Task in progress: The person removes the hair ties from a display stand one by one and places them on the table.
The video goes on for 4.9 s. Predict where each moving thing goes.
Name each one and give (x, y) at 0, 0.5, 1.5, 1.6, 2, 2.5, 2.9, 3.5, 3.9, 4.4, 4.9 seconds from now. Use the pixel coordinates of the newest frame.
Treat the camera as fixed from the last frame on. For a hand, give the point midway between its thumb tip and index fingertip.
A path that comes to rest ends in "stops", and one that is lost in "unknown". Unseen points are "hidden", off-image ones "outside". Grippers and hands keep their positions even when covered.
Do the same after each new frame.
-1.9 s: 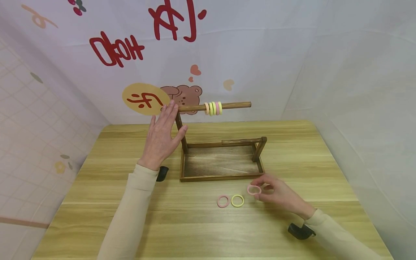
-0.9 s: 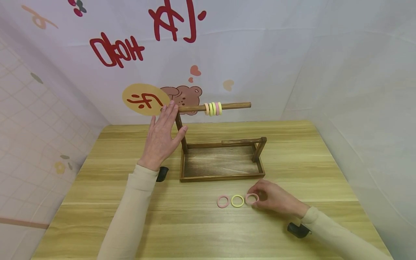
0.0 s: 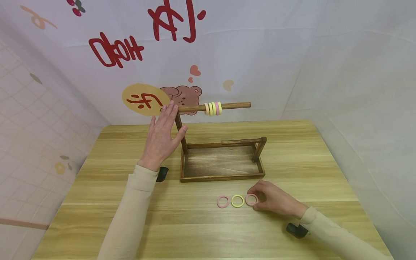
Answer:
right hand: (252, 202) (255, 193) (238, 147) (236, 143) (229, 132) (224, 122) (222, 115) (219, 110) (218, 109) (218, 108) (225, 107)

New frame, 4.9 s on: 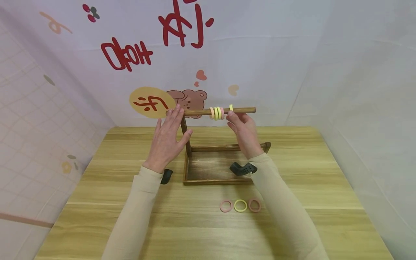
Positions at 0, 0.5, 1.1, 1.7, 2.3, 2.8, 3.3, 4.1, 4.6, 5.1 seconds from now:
yellow hair tie: (231, 109) (238, 108) (247, 106) (254, 106) (262, 107) (266, 117) (268, 136) (266, 173) (268, 189) (269, 198)
right hand: (230, 111) (236, 110) (245, 108) (253, 106) (261, 108) (264, 118) (267, 137) (266, 175) (266, 192) (269, 200)

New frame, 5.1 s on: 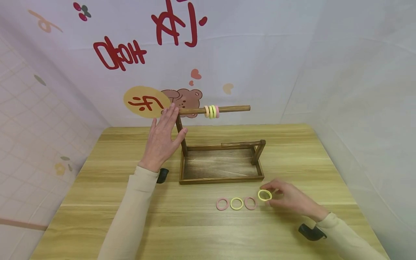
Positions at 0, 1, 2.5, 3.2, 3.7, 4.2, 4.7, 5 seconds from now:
yellow hair tie: (265, 195) (265, 201) stops
right hand: (265, 198) (264, 204) (251, 168) (232, 136) (221, 127) (219, 120) (217, 115) (216, 113)

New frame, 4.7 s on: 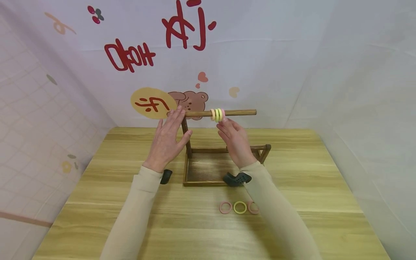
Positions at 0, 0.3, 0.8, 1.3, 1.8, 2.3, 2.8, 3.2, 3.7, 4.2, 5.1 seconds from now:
light pink hair tie: (224, 115) (224, 115) (224, 114) (225, 114) (229, 112) (236, 111) (244, 110) (250, 109) (257, 108) (267, 109) (277, 123)
right hand: (224, 118) (222, 116) (221, 114) (221, 112) (227, 112) (235, 112) (243, 111) (248, 110) (255, 110) (263, 111) (276, 125)

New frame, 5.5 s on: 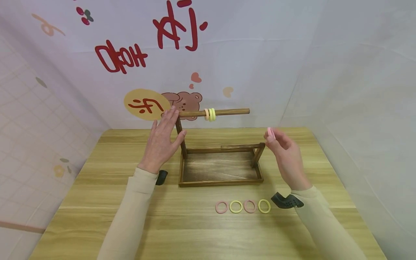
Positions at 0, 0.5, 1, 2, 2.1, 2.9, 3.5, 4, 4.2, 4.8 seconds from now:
light pink hair tie: (270, 134) (272, 143) (273, 153) (276, 170) (277, 172) (278, 186) (280, 194) (280, 199) (278, 201) (279, 204)
right hand: (269, 134) (270, 144) (272, 154) (274, 172) (275, 174) (277, 188) (279, 197) (279, 202) (278, 204) (277, 206)

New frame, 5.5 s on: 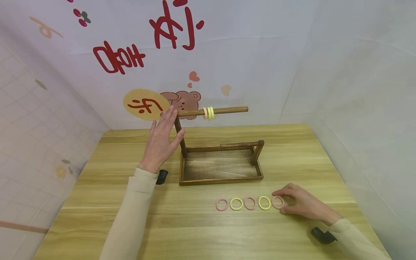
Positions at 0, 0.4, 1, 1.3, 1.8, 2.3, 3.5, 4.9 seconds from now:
right hand: (278, 204) (277, 201) (265, 173) (254, 161) (236, 144) (222, 131) (211, 117) (215, 113)

